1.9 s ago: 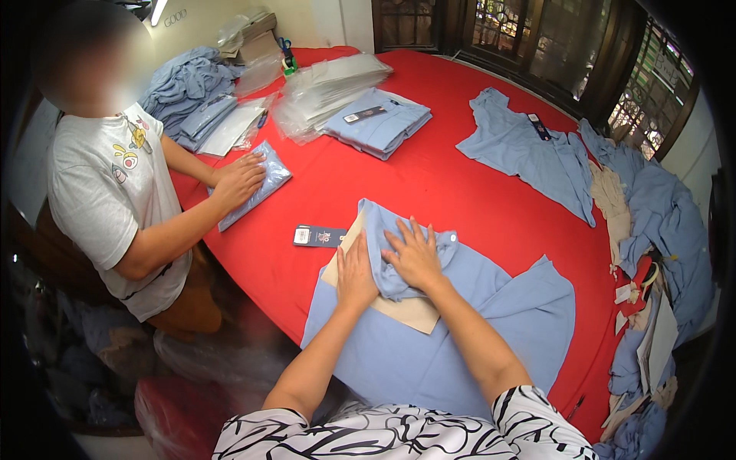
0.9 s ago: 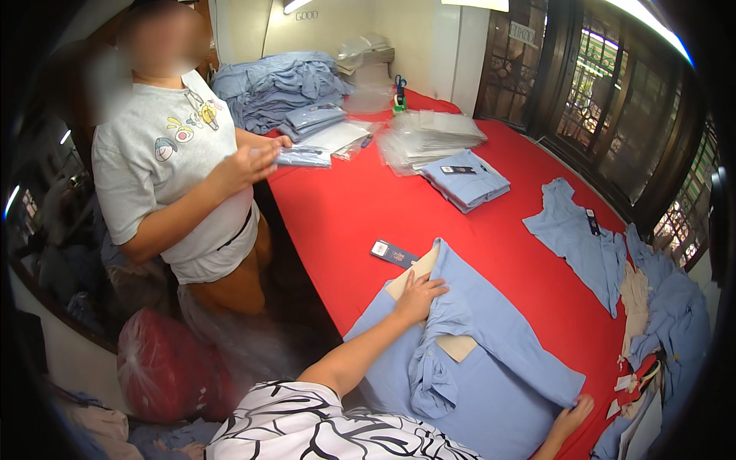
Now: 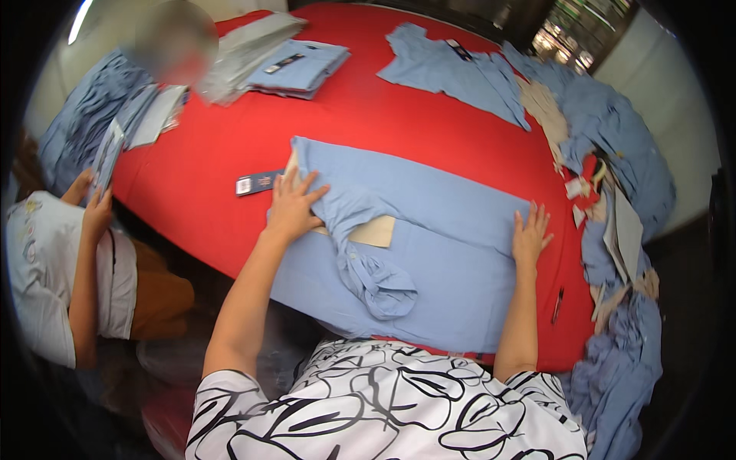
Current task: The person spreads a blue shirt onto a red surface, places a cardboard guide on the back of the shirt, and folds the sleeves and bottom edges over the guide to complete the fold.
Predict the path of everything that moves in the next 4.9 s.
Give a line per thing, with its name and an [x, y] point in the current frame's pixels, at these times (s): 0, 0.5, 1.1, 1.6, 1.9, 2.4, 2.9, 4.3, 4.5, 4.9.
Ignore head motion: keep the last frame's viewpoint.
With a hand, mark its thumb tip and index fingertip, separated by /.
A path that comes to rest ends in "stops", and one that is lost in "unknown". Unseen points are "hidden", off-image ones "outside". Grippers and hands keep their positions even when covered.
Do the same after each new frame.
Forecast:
light blue shirt: [405, 247] [397, 252] [394, 253] [389, 250] [385, 248] [391, 247] [388, 251] [419, 206] [415, 209] [404, 203]
left hand: [320, 220]/[327, 186] [324, 221]/[327, 193] [326, 219]/[326, 197] [325, 218]/[322, 196] [324, 219]/[320, 199] [324, 218]/[317, 194] [315, 213]/[321, 198] [307, 164]/[305, 158] [306, 164]/[303, 158] [316, 166]/[309, 157]
right hand: [513, 216]/[531, 204] [386, 315]/[386, 299] [415, 316]/[421, 300] [436, 297]/[451, 281] [433, 273]/[436, 270] [403, 276]/[403, 282] [344, 329]/[342, 326] [530, 208]/[533, 211] [491, 221]/[507, 210] [522, 231]/[540, 226]

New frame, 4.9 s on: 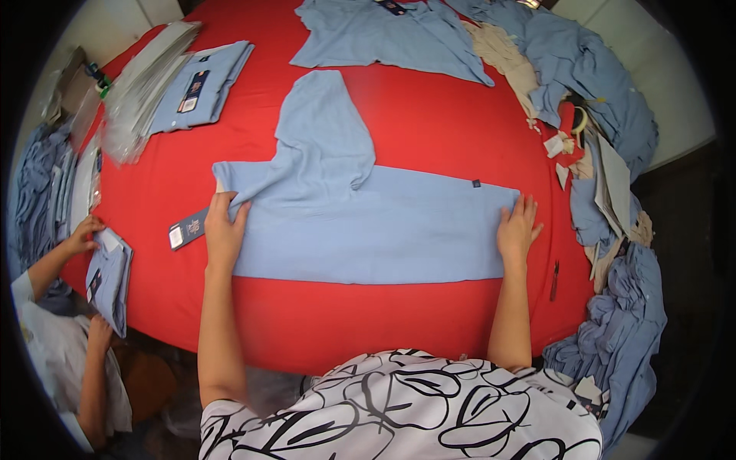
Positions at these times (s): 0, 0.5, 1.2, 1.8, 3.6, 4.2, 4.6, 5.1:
light blue shirt: [357, 219] [361, 219] [360, 219] [331, 217] [374, 221] [320, 218] [327, 215] [323, 219]
left hand: [242, 206]/[231, 199] [237, 211]/[229, 204] [236, 213]/[232, 200] [247, 216]/[239, 200] [388, 237]/[385, 208] [357, 224]/[364, 208] [381, 239]/[383, 224] [441, 197]/[438, 190]
right hand: [502, 207]/[521, 195] [510, 193]/[513, 193] [572, 230]/[567, 231] [319, 95]/[307, 88] [501, 227]/[512, 224] [453, 224]/[450, 211] [444, 217]/[441, 208] [451, 227]/[454, 227]

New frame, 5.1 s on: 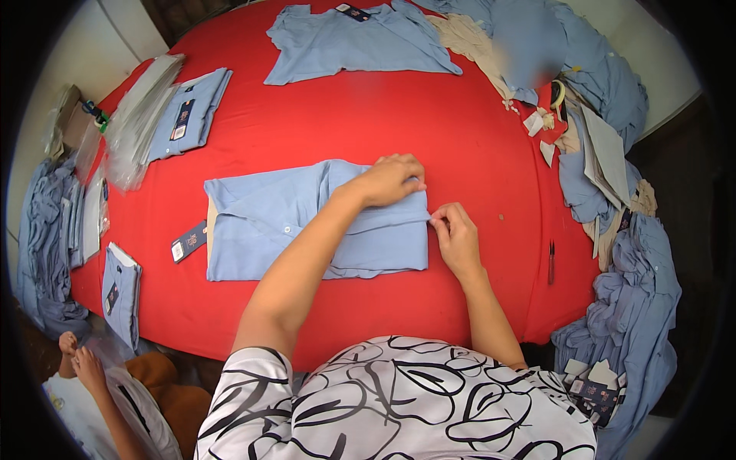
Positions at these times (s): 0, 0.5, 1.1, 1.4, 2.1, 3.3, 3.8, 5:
light blue shirt: [311, 219] [309, 217] [265, 229] [257, 225] [270, 234] [370, 229] [373, 215] [372, 222]
beige cardboard sheet: [212, 215] [212, 215] [212, 215] [194, 211] [206, 216] [365, 284] [363, 280] [362, 291]
left hand: [422, 190]/[420, 184] [402, 173]/[400, 161] [336, 205]/[326, 185] [216, 228]/[206, 223] [234, 231]/[222, 231] [333, 246]/[323, 239] [332, 252]/[322, 252] [332, 266]/[323, 272]
right hand: [436, 219]/[439, 219] [400, 218]/[393, 211] [355, 281]/[349, 225] [344, 279]/[334, 264] [315, 251]/[318, 246] [344, 190]/[351, 155] [423, 256]/[429, 248] [402, 280]/[422, 270]

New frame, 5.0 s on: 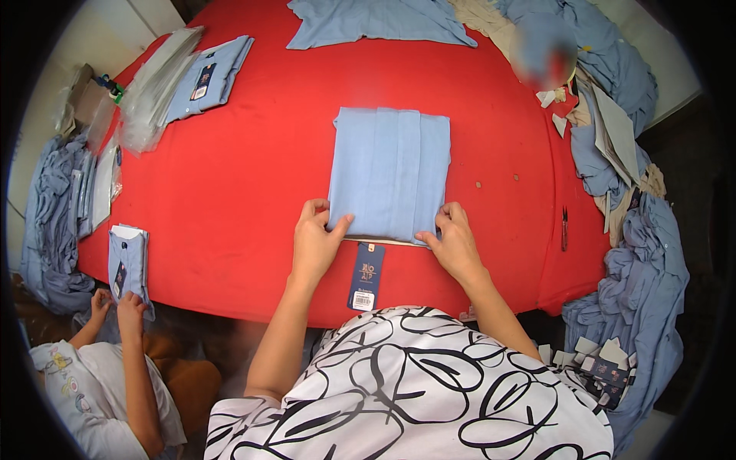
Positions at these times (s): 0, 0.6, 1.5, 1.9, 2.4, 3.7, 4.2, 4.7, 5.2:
light blue shirt: [390, 175] [389, 177] [400, 181] [390, 177] [388, 177] [374, 206] [375, 207] [370, 207] [240, 108]
beige cardboard sheet: [379, 240] [385, 246] [392, 248] [392, 248] [380, 246] [370, 137] [367, 140] [364, 138] [235, 52]
left hand: [350, 217]/[339, 225] [347, 227]/[326, 217] [397, 148]/[392, 142] [318, 116]/[333, 127] [329, 214]/[319, 200] [325, 139]/[318, 137] [334, 267]/[324, 268] [331, 174]/[326, 169] [205, 81]/[195, 55]
right hand: [419, 235]/[439, 226] [437, 253]/[435, 238] [438, 251]/[431, 244] [438, 253]/[433, 244] [445, 245]/[443, 238] [420, 161]/[414, 138] [419, 161]/[412, 139] [423, 163]/[418, 139] [304, 70]/[295, 52]

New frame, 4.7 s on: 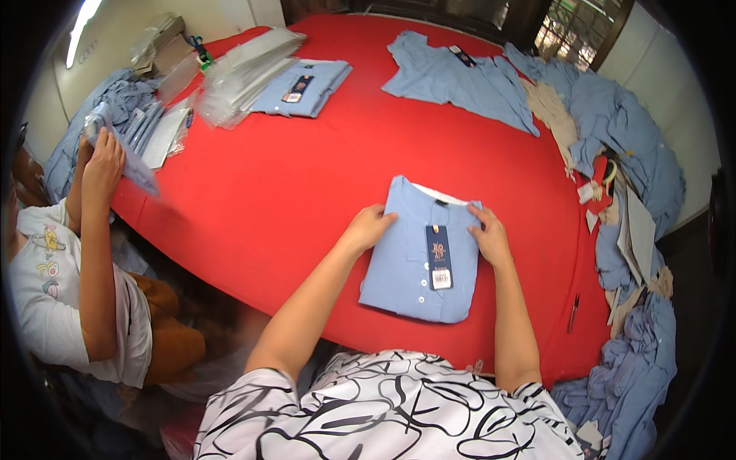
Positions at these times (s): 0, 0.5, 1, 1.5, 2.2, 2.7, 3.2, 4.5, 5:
light blue shirt: [421, 253] [335, 123] [308, 94] [302, 84] stops
light blue shirt: [462, 83] [462, 83] [462, 83] [451, 116] [435, 270] [469, 321] [457, 209] [441, 230] [445, 228]
beige cardboard sheet: [437, 194] [352, 80] [323, 61] [318, 52] hidden hidden hidden hidden hidden
left hand: [394, 215]/[388, 210] [310, 92]/[308, 63] [296, 77]/[303, 67] [331, 69]/[333, 60] [443, 200]/[438, 201] [446, 178]/[439, 179] [372, 16]/[354, 1] [295, 273]/[279, 256] [310, 235]/[306, 216]
right hand: [471, 229]/[472, 207] [398, 117]/[393, 98] [339, 82]/[345, 67] [434, 174]/[434, 168] [436, 212]/[448, 192] [549, 451]/[568, 438] [610, 156]/[618, 139] [549, 330]/[560, 321] [535, 318]/[550, 309]

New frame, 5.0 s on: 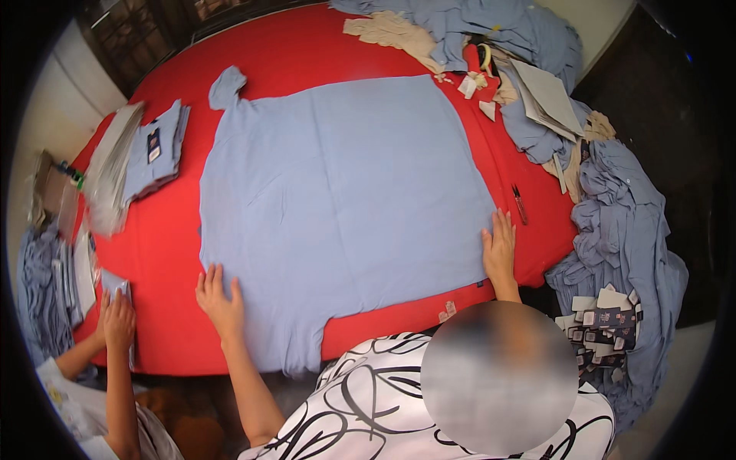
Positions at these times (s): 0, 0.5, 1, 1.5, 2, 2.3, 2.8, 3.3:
light blue shirt: [339, 201] [339, 191] [343, 228] [343, 228] [343, 228] [343, 228] [343, 228] [336, 202]
beige cardboard sheet: [547, 98] [547, 98] [546, 95] [521, 60] [257, 204] [262, 205] [255, 208] [252, 205]
left hand: [229, 281]/[217, 267] [228, 211]/[215, 195] [224, 177]/[213, 161] [212, 250]/[198, 243] [212, 257]/[201, 250] [209, 260]/[197, 249] [268, 199]/[244, 185] [271, 200]/[245, 185]
right hand: [484, 231]/[494, 213] [451, 141]/[456, 125] [535, 105]/[544, 111] [532, 62]/[533, 60] [288, 143]/[284, 141] [285, 146]/[280, 146] [281, 151]/[277, 153] [265, 112]/[266, 95]

